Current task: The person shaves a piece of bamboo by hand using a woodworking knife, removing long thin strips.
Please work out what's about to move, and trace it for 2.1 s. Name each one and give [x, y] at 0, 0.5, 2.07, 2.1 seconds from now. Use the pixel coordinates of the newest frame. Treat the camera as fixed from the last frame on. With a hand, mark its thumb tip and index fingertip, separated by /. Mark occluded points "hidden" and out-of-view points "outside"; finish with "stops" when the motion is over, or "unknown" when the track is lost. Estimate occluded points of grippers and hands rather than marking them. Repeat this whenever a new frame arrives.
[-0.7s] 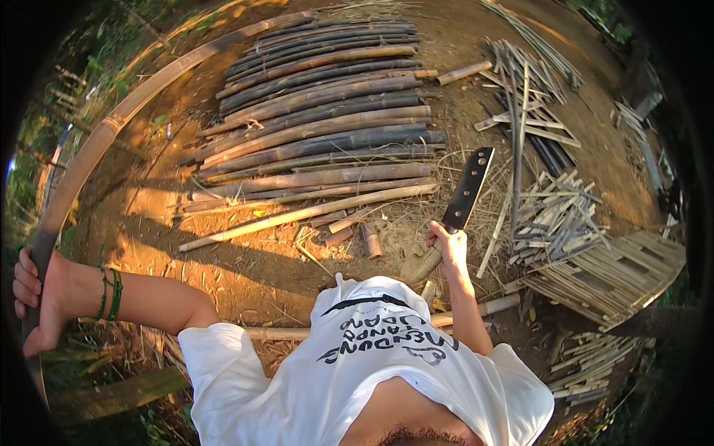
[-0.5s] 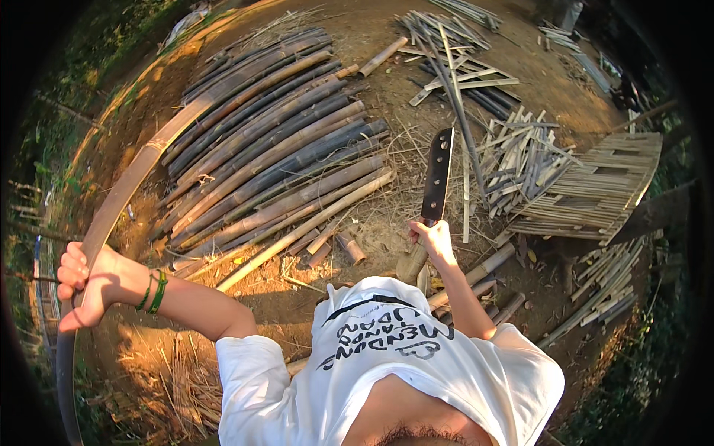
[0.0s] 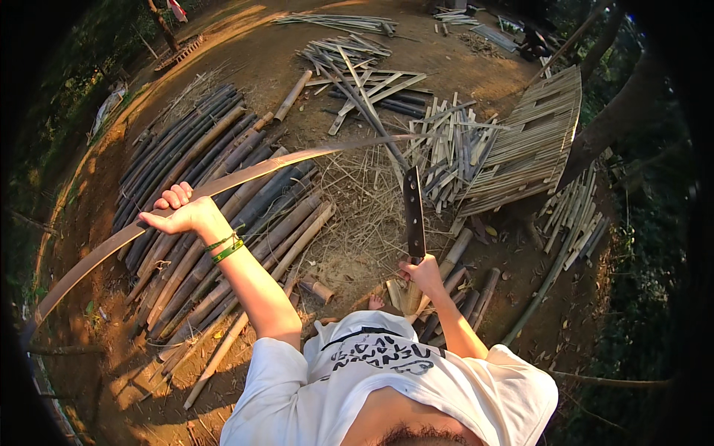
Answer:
long split bamboo strip: [201, 193] [190, 287] [190, 340] [189, 340]
machete with holes in blade: [415, 232] [370, 245] [248, 321] [242, 326]
left hand: [136, 217]/[167, 210] [196, 265]/[205, 243] [151, 362]/[162, 355] [150, 363]/[163, 356]
right hand: [401, 265]/[407, 269] [364, 288]/[367, 282] [276, 349]/[280, 337] [274, 351]/[278, 339]

